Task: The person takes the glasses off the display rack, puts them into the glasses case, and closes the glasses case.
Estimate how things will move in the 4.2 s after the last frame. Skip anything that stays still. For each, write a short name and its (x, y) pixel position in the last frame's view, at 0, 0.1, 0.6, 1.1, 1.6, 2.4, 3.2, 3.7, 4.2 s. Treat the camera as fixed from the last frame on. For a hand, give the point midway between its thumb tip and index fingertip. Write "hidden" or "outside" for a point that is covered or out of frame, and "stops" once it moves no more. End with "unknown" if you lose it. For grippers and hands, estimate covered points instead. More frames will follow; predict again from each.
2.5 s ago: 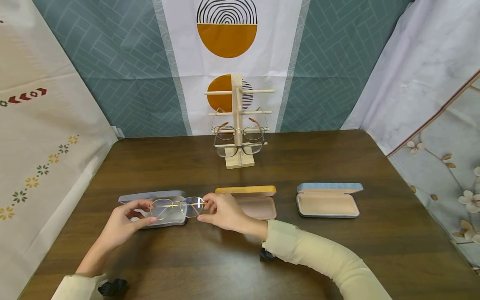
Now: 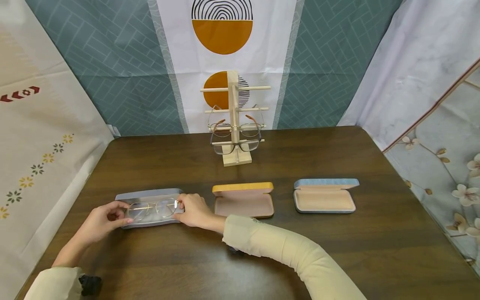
left hand: (128, 215) (129, 216) (131, 215) (133, 216) (130, 216) (116, 213) (108, 195) (114, 197) (117, 201)
right hand: (171, 210) (172, 210) (173, 215) (173, 213) (174, 211) (176, 201) (176, 189) (175, 194) (175, 200)

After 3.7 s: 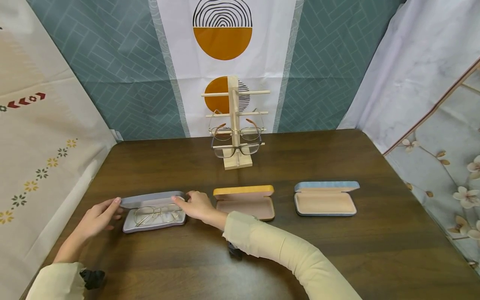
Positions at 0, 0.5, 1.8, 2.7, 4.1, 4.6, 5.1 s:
left hand: (116, 201) (119, 205) (122, 205) (126, 203) (125, 211) stops
right hand: (176, 198) (176, 203) (173, 197) (170, 198) (169, 203) stops

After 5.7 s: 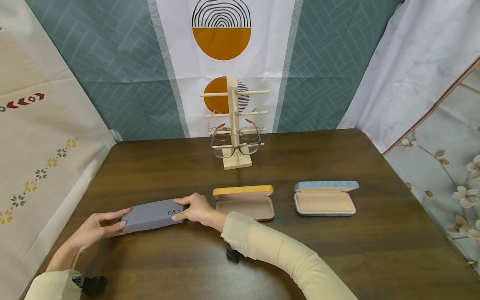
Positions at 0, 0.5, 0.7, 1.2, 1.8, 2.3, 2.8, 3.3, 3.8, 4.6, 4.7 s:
left hand: (126, 218) (125, 219) (126, 219) (127, 218) (124, 212) (138, 206) (149, 202) (161, 201) (168, 199) (176, 190) (177, 187)
right hand: (169, 210) (168, 211) (169, 212) (171, 211) (172, 206) (174, 201) (180, 201) (188, 201) (200, 198) (219, 184) (222, 182)

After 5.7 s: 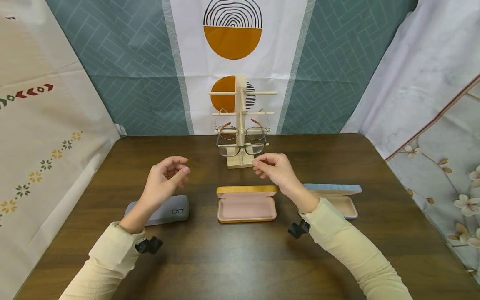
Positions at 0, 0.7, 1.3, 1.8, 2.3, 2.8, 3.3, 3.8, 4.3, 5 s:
left hand: (186, 166) (190, 147) (194, 139) (199, 132) (203, 126) (209, 121) (215, 123) stops
right hand: (251, 163) (262, 150) (270, 141) (273, 132) (270, 125) (269, 123) (266, 123) (266, 122) (267, 123) (270, 124)

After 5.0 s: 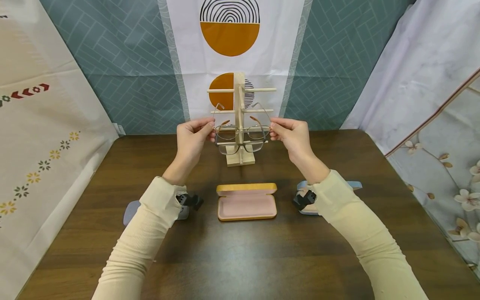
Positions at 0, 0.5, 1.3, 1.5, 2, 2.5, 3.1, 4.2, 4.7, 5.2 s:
gold wire-frame glasses: (242, 131) (242, 134) (243, 140) (243, 142) (244, 148) (244, 155) (245, 165) (246, 175) (247, 181) (248, 186)
left hand: (212, 121) (212, 125) (211, 131) (210, 133) (211, 140) (211, 148) (212, 156) (210, 160) (211, 168) (213, 174)
right hand: (269, 121) (270, 124) (271, 130) (272, 132) (272, 139) (272, 145) (273, 154) (275, 163) (276, 169) (277, 175)

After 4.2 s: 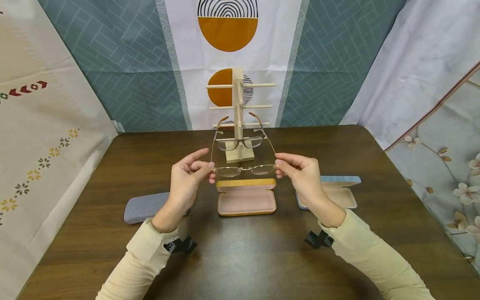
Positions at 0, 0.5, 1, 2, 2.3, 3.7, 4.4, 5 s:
gold wire-frame glasses: (245, 170) (246, 176) (247, 181) stops
left hand: (209, 156) (210, 163) (212, 170) (215, 175) (215, 178) (218, 177) stops
right hand: (273, 158) (275, 164) (276, 170) stops

